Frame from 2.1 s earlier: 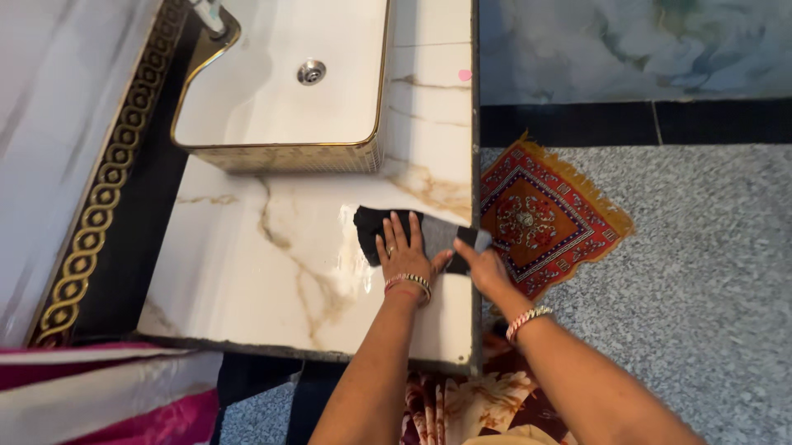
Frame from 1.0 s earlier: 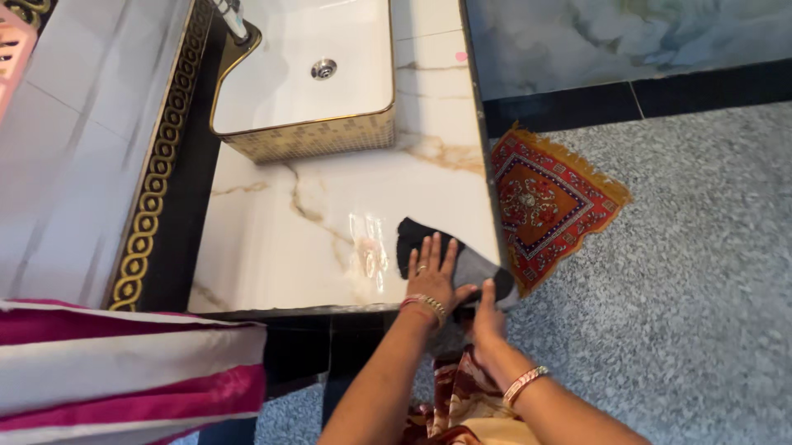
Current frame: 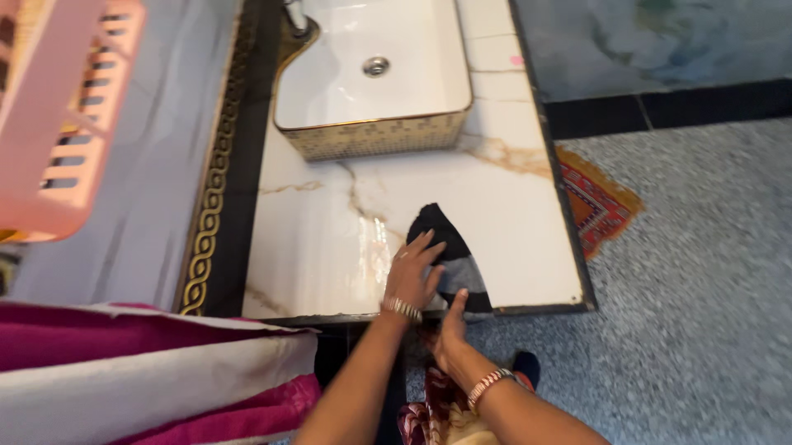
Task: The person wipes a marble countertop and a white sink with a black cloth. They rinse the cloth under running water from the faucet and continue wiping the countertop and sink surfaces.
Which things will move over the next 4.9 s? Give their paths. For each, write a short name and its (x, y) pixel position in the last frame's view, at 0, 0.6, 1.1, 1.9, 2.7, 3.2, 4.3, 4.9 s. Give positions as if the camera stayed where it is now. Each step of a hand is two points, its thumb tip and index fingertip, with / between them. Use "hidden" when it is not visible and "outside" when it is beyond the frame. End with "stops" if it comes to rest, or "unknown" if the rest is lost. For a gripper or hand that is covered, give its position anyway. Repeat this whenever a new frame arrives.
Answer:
black and grey cloth: (450, 262) (405, 266) (396, 264) (298, 272) (281, 246) (307, 238) (419, 217) (464, 225)
left hand: (438, 274)/(437, 249) (364, 338)/(372, 342) (414, 308)/(397, 331) (301, 305)/(266, 344) (289, 255)/(243, 239) (305, 242)/(253, 236) (428, 205)/(390, 178) (454, 207)/(452, 182)
right hand: (463, 293)/(429, 309) (401, 294)/(400, 316) (384, 273)/(398, 233) (279, 274)/(292, 238) (288, 248)/(298, 217) (333, 247)/(346, 219) (424, 266)/(440, 251) (493, 244)/(498, 228)

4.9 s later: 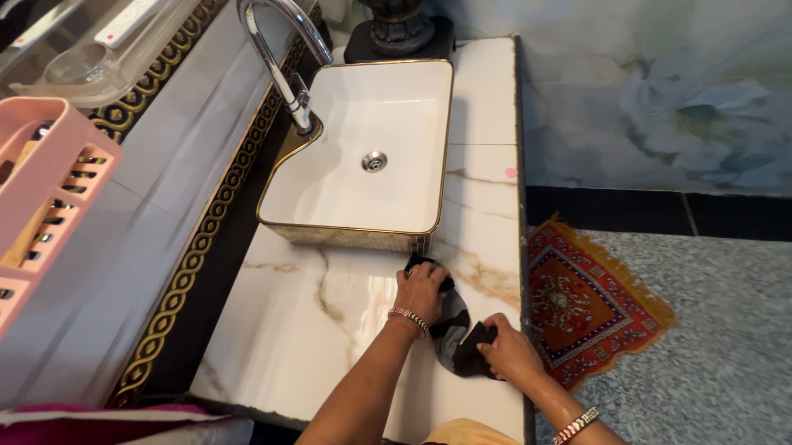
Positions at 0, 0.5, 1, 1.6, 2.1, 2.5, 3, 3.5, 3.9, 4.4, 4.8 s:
black and grey cloth: (452, 320) (413, 261) (427, 284) (433, 307) (443, 305) (475, 284) (474, 238) (465, 270) (490, 349) (355, 329) (262, 317)
left hand: (442, 300)/(444, 273) (359, 277)/(347, 258) (347, 334)/(355, 314) (364, 327)/(349, 325) (375, 299)/(367, 297) (459, 284)/(449, 269) (343, 346)/(329, 333) (314, 376)/(301, 362) (284, 379)/(270, 363) (226, 392)/(208, 372) (219, 403)/(189, 371)
right hand: (481, 346)/(490, 329) (488, 276)/(496, 274) (501, 272)/(501, 265) (445, 353)/(431, 326) (453, 362)/(443, 336) (475, 336)/(476, 321) (456, 256)/(465, 221) (458, 300)/(456, 266) (467, 395)/(479, 353) (331, 367)/(345, 330) (251, 359)/(260, 321)

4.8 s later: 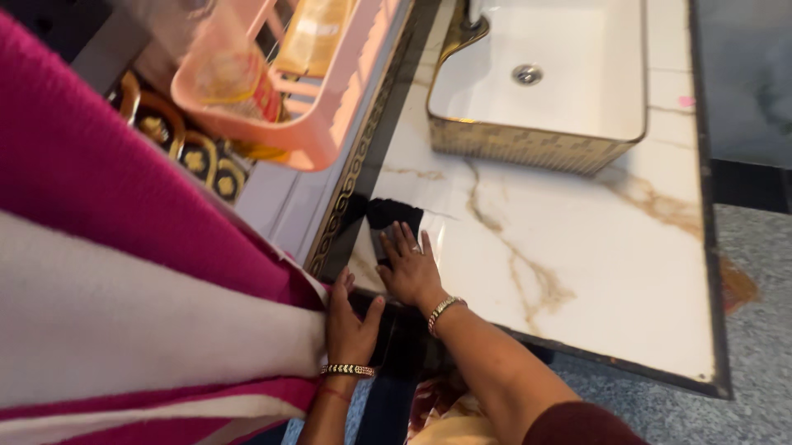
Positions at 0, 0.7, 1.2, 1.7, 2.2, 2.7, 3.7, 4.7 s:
black and grey cloth: (392, 227) (651, 236) (485, 218) (396, 177) (369, 268) (426, 305) (419, 279) (460, 198)
left hand: (380, 298)/(344, 267) (396, 326)/(378, 260) (378, 329)/(364, 262) (364, 333)/(364, 269) (378, 342)/(340, 270) (395, 335)/(356, 263) (412, 303)/(370, 245) (410, 309)/(381, 253)
right hand: (383, 267)/(389, 232) (628, 234)/(667, 228) (459, 228)/(479, 201) (379, 190)/(387, 169) (361, 291)/(350, 275) (452, 336)/(430, 317) (427, 298)/(416, 286) (455, 209)/(456, 185)

